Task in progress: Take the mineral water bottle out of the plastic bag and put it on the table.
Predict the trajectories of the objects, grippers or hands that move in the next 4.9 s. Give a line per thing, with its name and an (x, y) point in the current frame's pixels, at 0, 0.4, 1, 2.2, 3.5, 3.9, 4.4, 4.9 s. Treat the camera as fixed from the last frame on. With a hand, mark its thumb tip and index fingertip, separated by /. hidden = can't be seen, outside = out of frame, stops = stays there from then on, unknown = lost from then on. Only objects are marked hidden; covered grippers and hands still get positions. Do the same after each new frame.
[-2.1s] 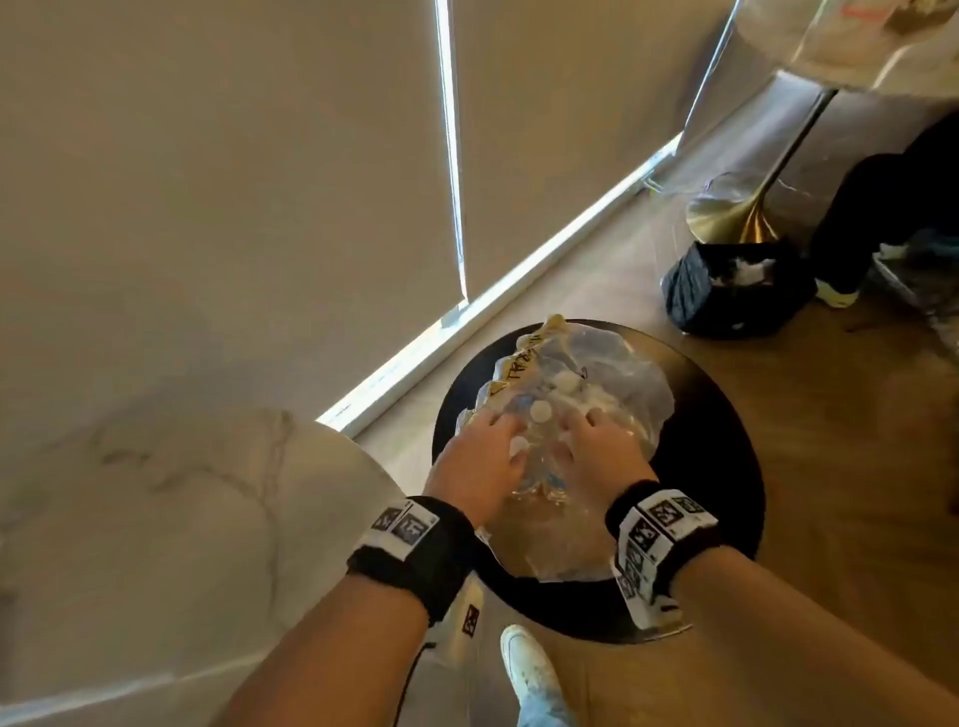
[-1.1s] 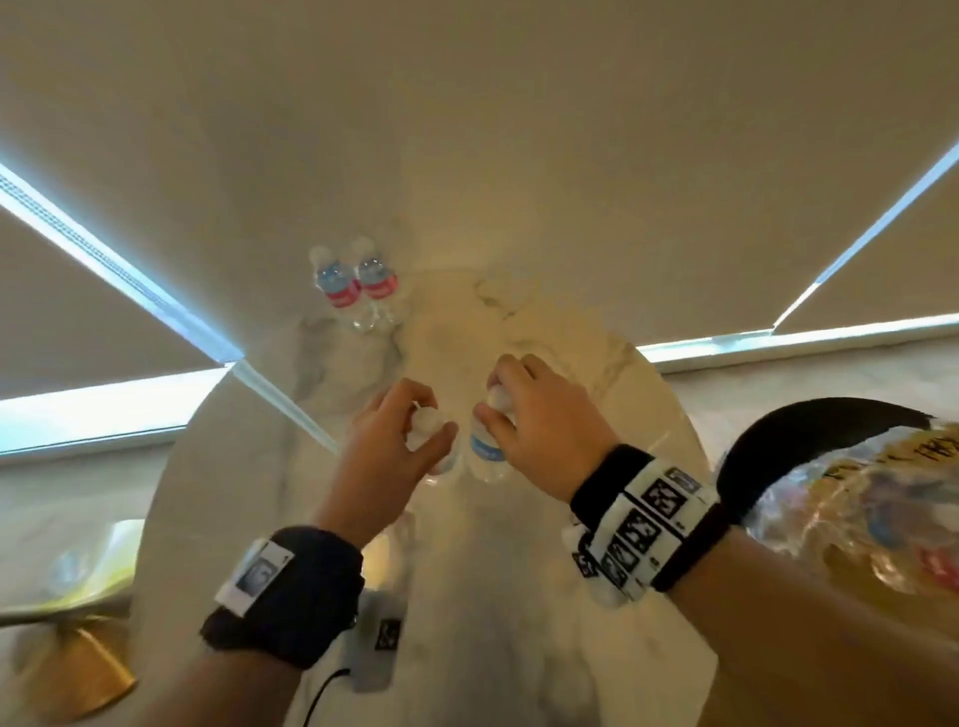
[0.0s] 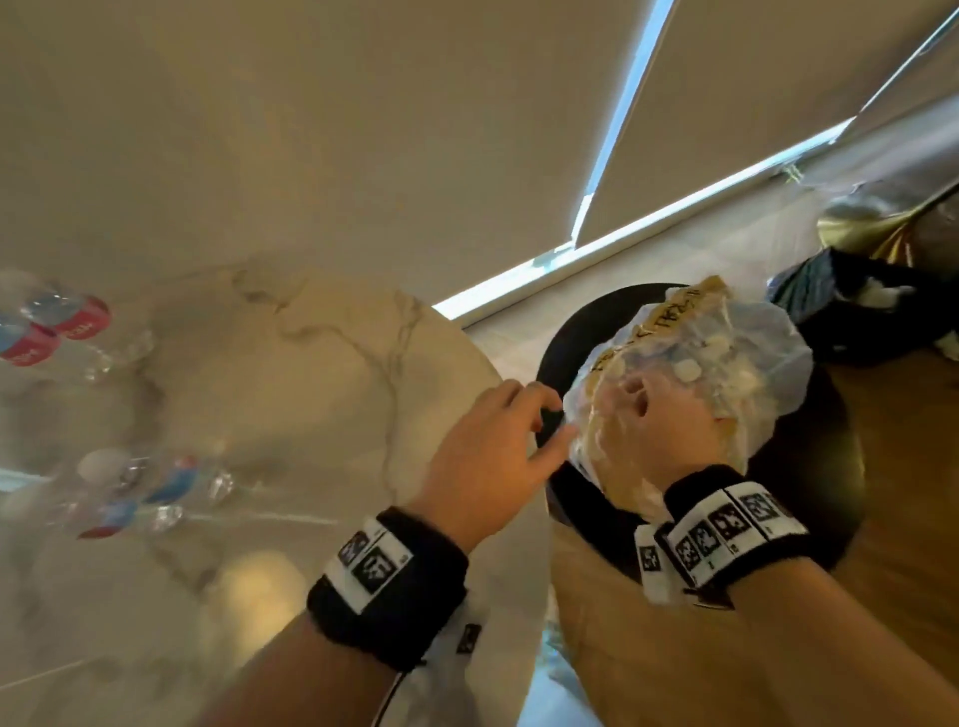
small water bottle with red and blue label: hidden hidden (658, 370) (132, 581) stops
small water bottle with red and blue label: hidden hidden (707, 377) (237, 531) stops
small water bottle with red and blue label: hidden hidden hidden hidden hidden (504, 421) (165, 660) (190, 636)
small water bottle with red and blue label: hidden hidden hidden hidden (665, 433) (611, 428) (273, 602) (258, 608)
left hand: (573, 426)/(563, 409) (646, 367)/(644, 338) (675, 378)/(666, 360) (236, 542)/(222, 535) (672, 371)/(648, 351) (518, 421)/(501, 383) (156, 666)/(141, 631) (57, 722)/(29, 669)
right hand: (614, 388)/(625, 392) (669, 384)/(675, 356) (706, 341)/(731, 338) (379, 432)/(412, 429) (669, 421)/(669, 394) (625, 485)/(635, 402) (302, 637)/(279, 609) (192, 629)/(241, 544)

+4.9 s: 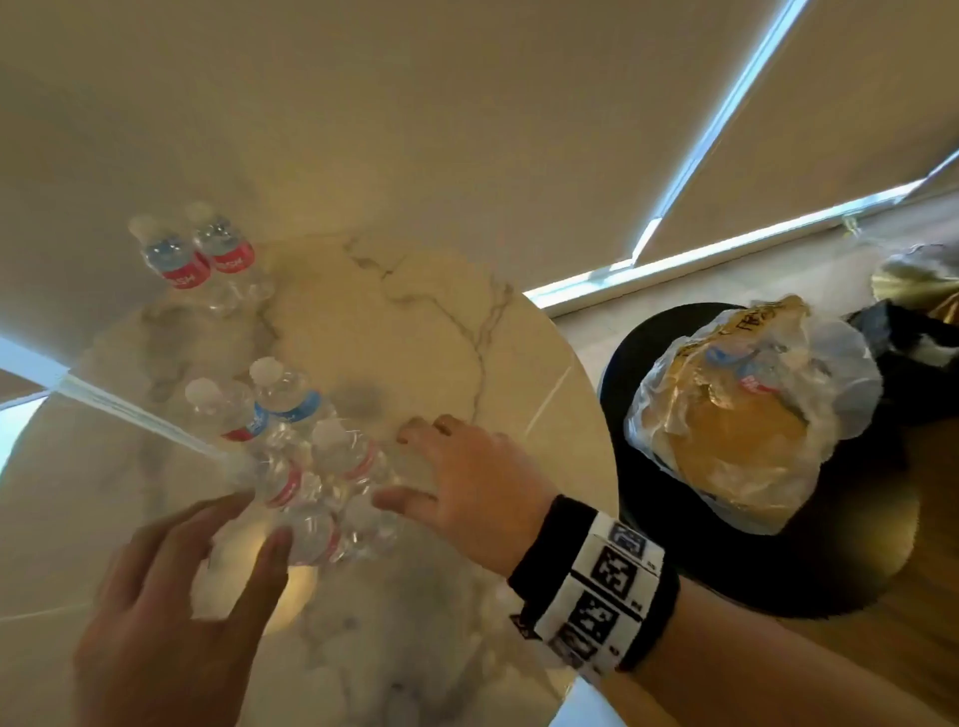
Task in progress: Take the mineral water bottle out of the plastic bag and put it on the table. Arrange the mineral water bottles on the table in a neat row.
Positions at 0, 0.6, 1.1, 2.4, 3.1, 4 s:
small water bottle with red and blue label: (235, 415) (235, 415) (235, 415) (235, 415) (235, 415) (244, 396)
small water bottle with red and blue label: (292, 402) (292, 402) (292, 402) (292, 402) (292, 402) (294, 369)
small water bottle with red and blue label: hidden hidden (729, 363) (515, 522) (342, 597) (346, 595)
small water bottle with red and blue label: hidden hidden (782, 367) (598, 485) (401, 570) (401, 570)
left hand: (287, 537)/(253, 501) (754, 368)/(753, 374) (759, 359)/(756, 358) (575, 555)/(534, 485) (341, 652)/(294, 569) (240, 357)/(231, 344)
right hand: (372, 496)/(399, 443) (763, 380)/(752, 388) (758, 371)/(744, 371) (595, 535)/(578, 467) (393, 662)/(385, 555) (270, 348)/(265, 328)

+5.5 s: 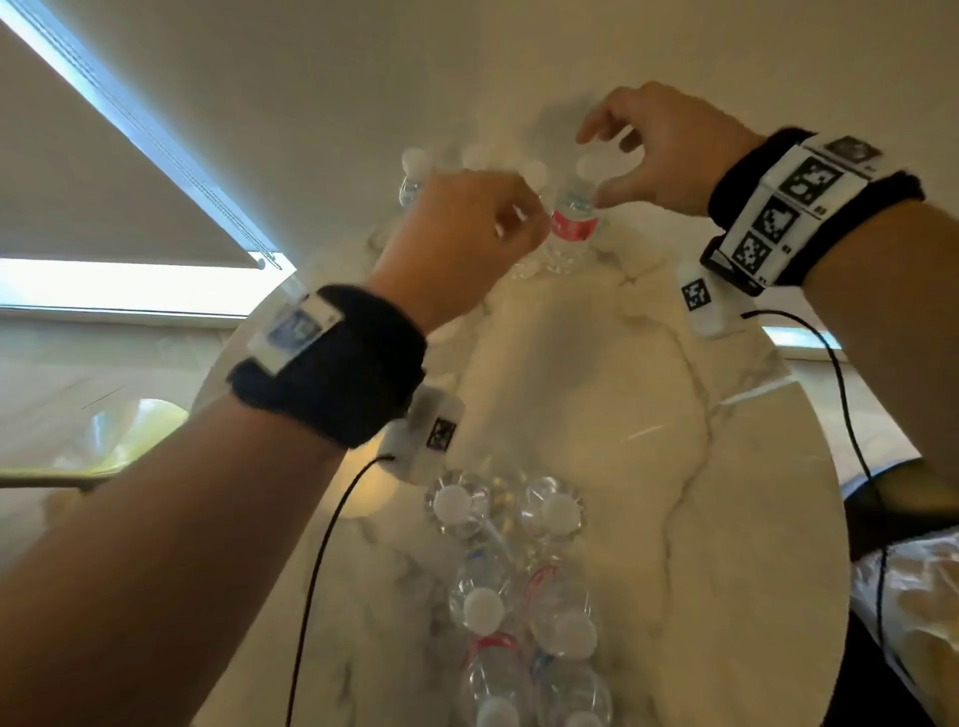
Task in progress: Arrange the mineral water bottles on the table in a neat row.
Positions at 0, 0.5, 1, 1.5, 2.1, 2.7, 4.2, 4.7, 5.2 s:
small water bottle with red and blue label: (527, 232) (530, 202) stops
small water bottle with red and blue label: (572, 222) (582, 202) stops
small water bottle with red and blue label: (457, 505) (460, 499) (421, 345) (395, 253) (423, 262) (422, 251) stops
small water bottle with red and blue label: (553, 510) (552, 504) (501, 349) (450, 252) (476, 254) (472, 252) hidden (478, 254) (478, 254)
small water bottle with red and blue label: (482, 594) (482, 594) (482, 594) (482, 594) (482, 594) (482, 594) (531, 270) stops
small water bottle with red and blue label: (562, 610) (562, 610) (562, 610) (562, 610) (562, 610) (562, 610) (577, 263) stops
small water bottle with red and blue label: (496, 684) (496, 684) (496, 684) (496, 684) (496, 684) (496, 684) (496, 684) (496, 684) (505, 663)
small water bottle with red and blue label: (574, 694) (574, 694) (574, 694) (574, 694) (574, 694) (574, 694) (574, 694) (574, 694) (576, 669)
left hand: (546, 214)/(537, 217) (464, 548)/(483, 493) (393, 333)/(410, 296) (372, 226)/(390, 195) (405, 237)/(425, 208) (408, 249)/(416, 179) (528, 252)/(535, 222) (537, 476)/(553, 450) outside/(535, 680)
right hand: (591, 201)/(587, 141) (547, 562)/(528, 502) (500, 327)/(491, 313) (434, 225)/(426, 201) (463, 229)/(454, 203) (470, 258)/(477, 204) (593, 243)/(568, 222) (592, 445)/(581, 401) outside/(560, 676)

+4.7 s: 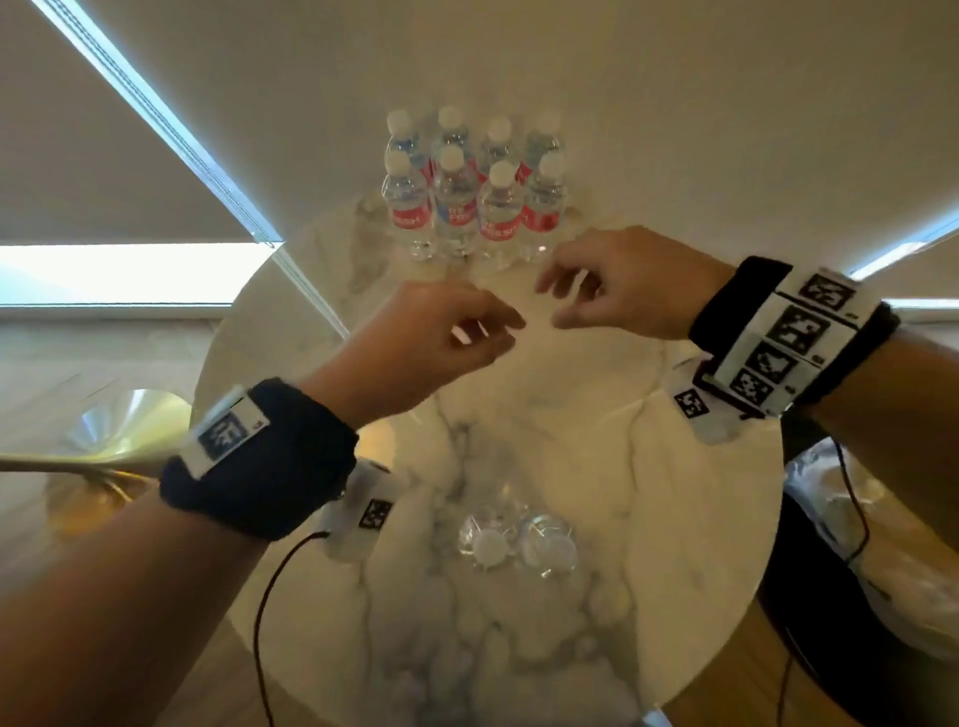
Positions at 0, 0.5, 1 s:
small water bottle with red and blue label: (489, 541) (497, 530) (568, 340)
small water bottle with red and blue label: (548, 546) (554, 526) (616, 226)
left hand: (509, 340)/(521, 325) (506, 566)/(518, 518) (583, 333)/(588, 299)
right hand: (553, 325)/(544, 295) (554, 556)/(538, 514) (629, 193)/(623, 176)

